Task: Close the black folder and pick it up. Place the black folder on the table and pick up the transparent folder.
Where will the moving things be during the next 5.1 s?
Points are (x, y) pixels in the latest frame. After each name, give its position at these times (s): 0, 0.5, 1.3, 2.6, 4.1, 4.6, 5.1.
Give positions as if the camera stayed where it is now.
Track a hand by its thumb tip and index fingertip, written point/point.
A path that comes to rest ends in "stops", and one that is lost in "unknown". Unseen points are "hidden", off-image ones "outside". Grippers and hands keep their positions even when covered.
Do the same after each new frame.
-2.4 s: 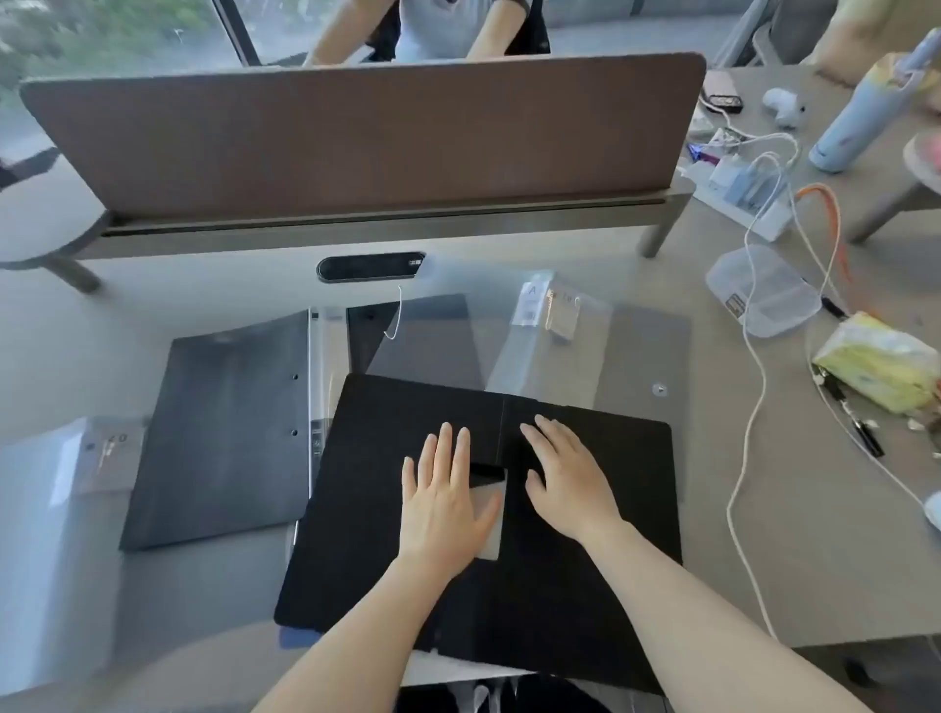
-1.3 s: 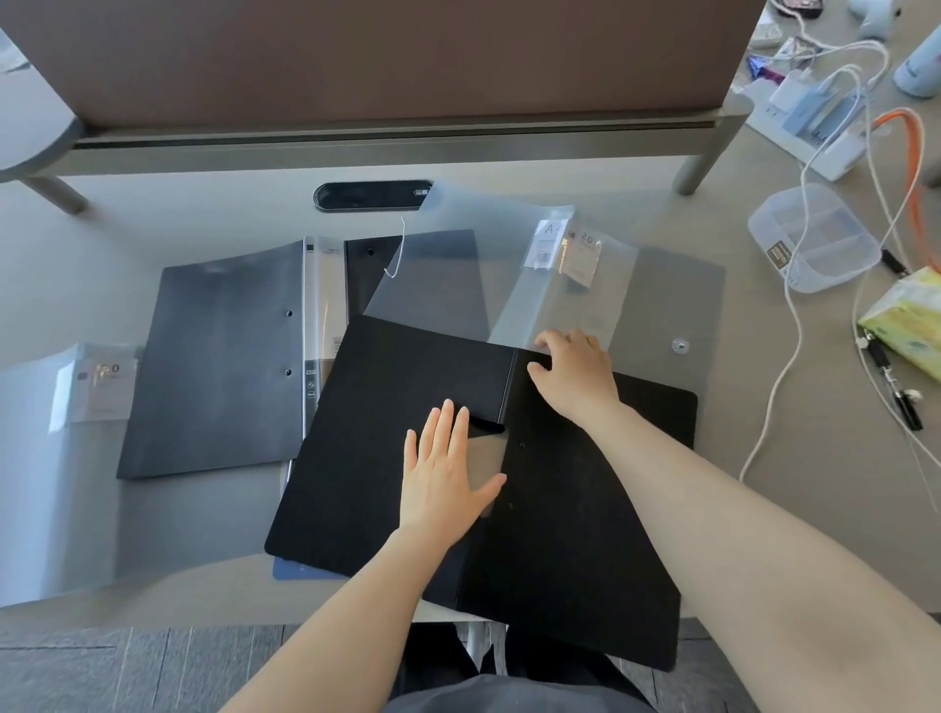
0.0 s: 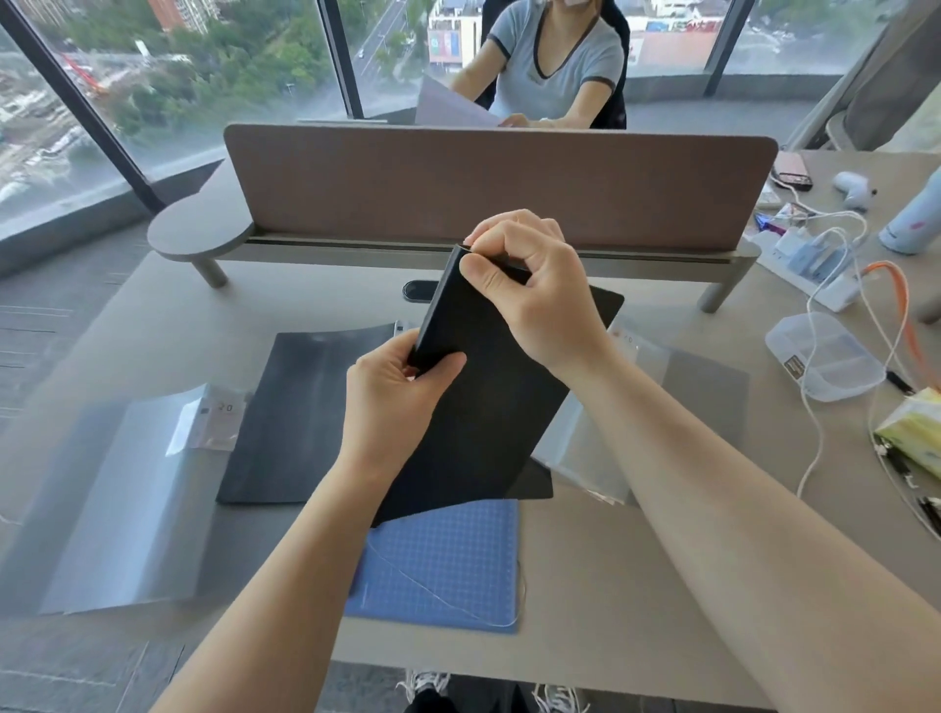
black folder: (478, 390) (459, 415) (445, 518) (459, 504) stops
transparent folder with string button: (625, 419) (625, 419) (625, 419) (626, 368) (718, 316) (695, 269) (596, 362)
left hand: (455, 351)/(454, 332) (417, 351)/(420, 341) (400, 435)/(397, 439) (600, 410)/(571, 369) (648, 365)/(646, 368) (608, 281)/(605, 287) (503, 342)/(504, 341)
right hand: (466, 260)/(468, 272) (515, 280)/(537, 238) (556, 429)/(547, 412) (630, 338)/(636, 311) (673, 247)/(682, 266) (703, 230)/(726, 195) (628, 354)/(623, 359)

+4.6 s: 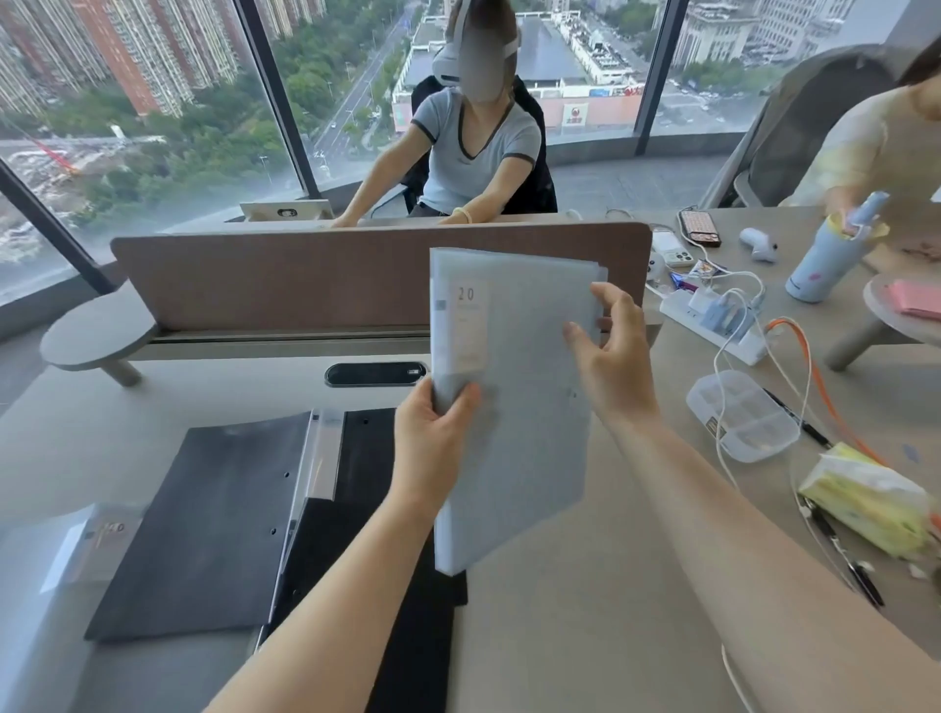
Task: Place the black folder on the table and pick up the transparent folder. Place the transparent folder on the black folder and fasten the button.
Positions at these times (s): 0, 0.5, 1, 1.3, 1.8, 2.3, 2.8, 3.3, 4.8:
transparent folder with string button: (512, 400) (462, 488) (431, 578) (428, 588) (430, 585) (437, 581) (435, 585) (436, 585) (486, 598)
left hand: (474, 386)/(473, 392) (389, 447)/(393, 444) (369, 526)/(369, 539) (369, 555)/(347, 540) (457, 611)/(453, 550) (467, 619)/(465, 554) (466, 617)/(447, 540) (465, 618)/(447, 540) (412, 566)/(398, 557)
right hand: (569, 325)/(588, 289) (527, 444)/(521, 451) (503, 565)/(505, 567) (497, 580)/(519, 582) (527, 585)/(539, 592) (507, 548)/(502, 558) (484, 580)/(488, 595) (526, 564)/(522, 582) (548, 544)/(548, 547)

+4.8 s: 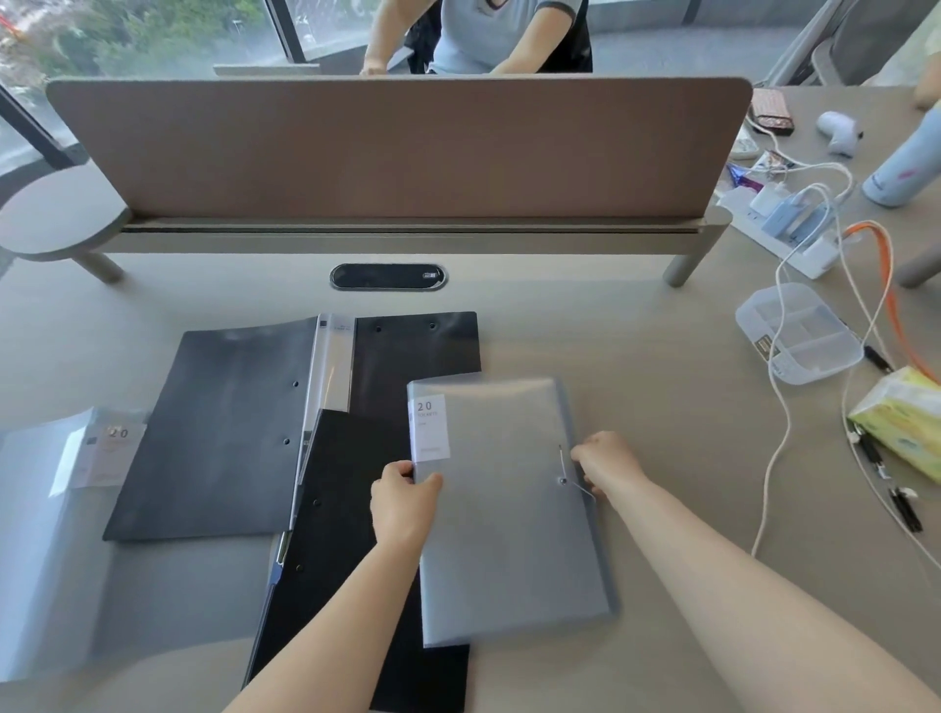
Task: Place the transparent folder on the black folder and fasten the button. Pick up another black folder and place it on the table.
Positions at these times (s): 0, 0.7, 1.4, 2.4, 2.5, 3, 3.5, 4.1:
transparent folder with string button: (507, 507) (578, 502) stops
black folder with white spine label: (301, 419) (301, 419) (301, 419) (309, 416) (311, 415) (302, 404) (247, 360) (201, 346)
left hand: (438, 480)/(424, 471) (505, 488)/(504, 457) (351, 433)/(328, 408) (288, 432)/(292, 407) (287, 437)/(290, 408) (286, 422)/(280, 396) (287, 371)/(223, 335) (239, 351)/(223, 327)
right hand: (579, 461)/(580, 465) (635, 456)/(660, 446) (439, 380)/(434, 351) (331, 335)/(334, 310) (331, 328)/(338, 313) (306, 303)/(318, 309) (237, 233)/(256, 241) (132, 189)/(166, 192)

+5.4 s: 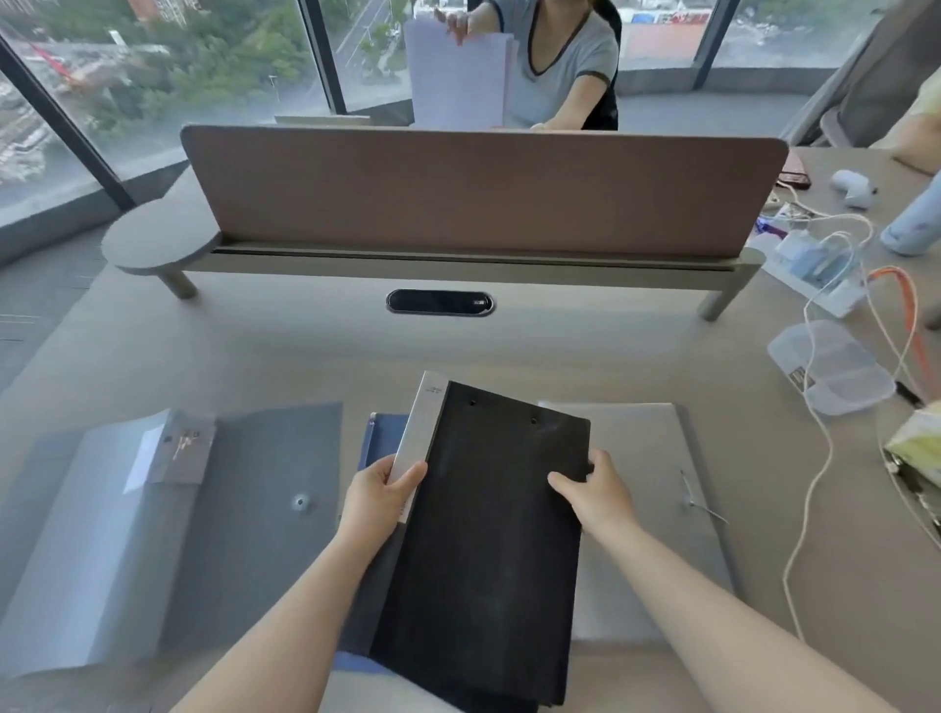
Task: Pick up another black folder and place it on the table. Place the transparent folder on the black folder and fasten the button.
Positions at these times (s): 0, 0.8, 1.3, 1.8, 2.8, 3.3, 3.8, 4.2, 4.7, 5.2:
transparent folder with string button: (635, 515) (635, 515) (635, 515) (635, 515) (635, 515) (630, 524) (629, 526) (594, 501) (459, 518) (433, 529)
black folder with white spine label: (478, 537) (483, 558) (453, 528) (439, 527) (433, 534) stops
left hand: (420, 463)/(421, 476) (428, 477)/(405, 466) (382, 489)/(365, 471) (376, 490)/(364, 477) (400, 463)/(388, 436) (552, 494)/(547, 495) (571, 493)/(561, 504) (543, 451)/(549, 447) (394, 469)/(404, 465) (357, 496)/(360, 499)
right hand: (553, 478)/(573, 465) (561, 496)/(584, 502) (524, 470)/(537, 458) (521, 477)/(522, 469) (566, 447)/(555, 436) (686, 479)/(697, 485) (702, 496)/(703, 505) (668, 472)/(674, 479) (541, 477)/(549, 487) (505, 488)/(518, 495)

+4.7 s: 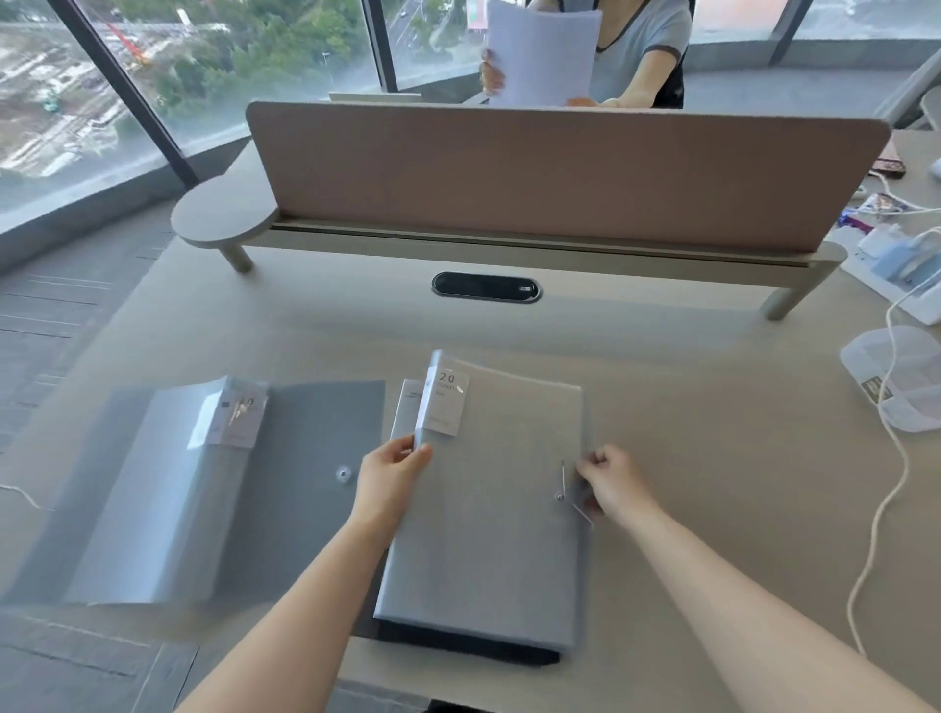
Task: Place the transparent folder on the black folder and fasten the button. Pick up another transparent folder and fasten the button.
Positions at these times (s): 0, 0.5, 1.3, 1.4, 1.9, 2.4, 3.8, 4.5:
transparent folder with string button: (493, 503) (465, 511) (471, 520) (475, 491) stops
second transparent folder with string button: (213, 492) (213, 492) (213, 492) (213, 492) (213, 492) (213, 492) (199, 464) (166, 379)
left hand: (432, 451)/(442, 448) (394, 473)/(397, 476) (392, 468)/(386, 448) (382, 465)/(374, 447) (306, 515)/(282, 475) (310, 543)/(275, 499) (159, 454)/(98, 451) (18, 372)/(16, 357)
right hand: (578, 469)/(586, 480) (540, 477)/(553, 486) (536, 457)/(536, 465) (501, 449)/(497, 461) (344, 455)/(361, 435) (348, 447)/(351, 448) (317, 375)/(293, 372) (231, 320)/(216, 312)

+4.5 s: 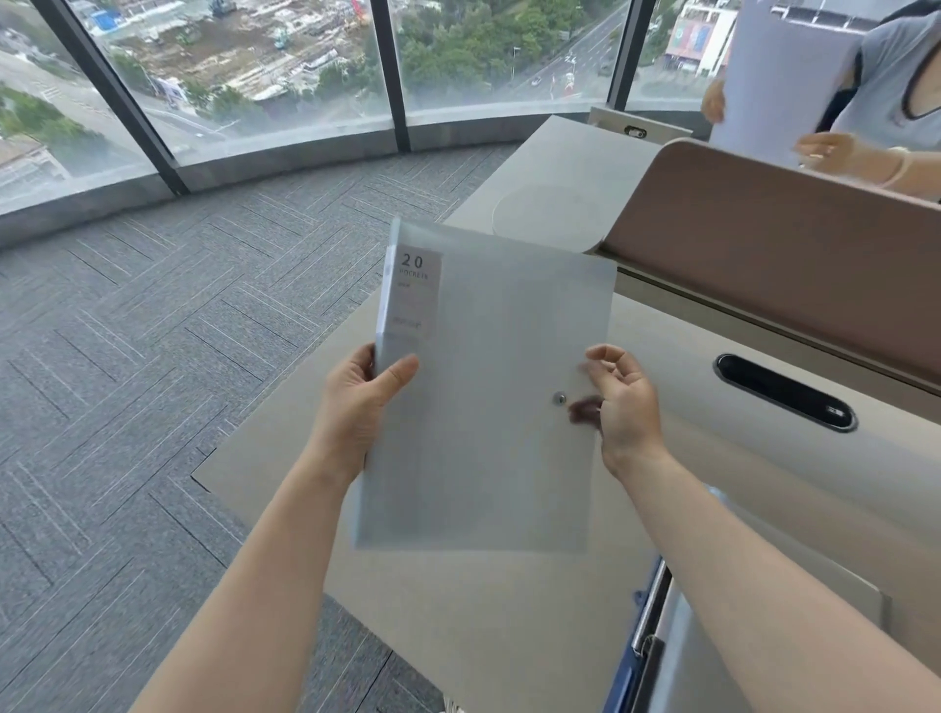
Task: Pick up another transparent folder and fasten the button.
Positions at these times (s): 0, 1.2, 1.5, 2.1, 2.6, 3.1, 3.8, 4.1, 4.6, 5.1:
second transparent folder with string button: (485, 394) (474, 515) (475, 513) (475, 510) (474, 511) (474, 511) (475, 513) (476, 514) (476, 517) (582, 491)
left hand: (415, 364)/(415, 347) (425, 488)/(401, 472) (445, 504)/(413, 460) (501, 528)/(495, 475) (499, 529)/(493, 477) (499, 530)/(493, 476) (466, 515)/(450, 465) (418, 491)/(380, 479) (412, 469)/(407, 472) (506, 419)/(506, 421)
right hand: (590, 367)/(588, 357) (553, 513)/(580, 513) (563, 515)/(586, 530) (545, 476)/(540, 490) (516, 500)/(518, 512) (566, 495)/(566, 503) (553, 449)/(556, 458) (572, 483)/(565, 485) (562, 490)/(564, 490) (684, 469)/(696, 478)

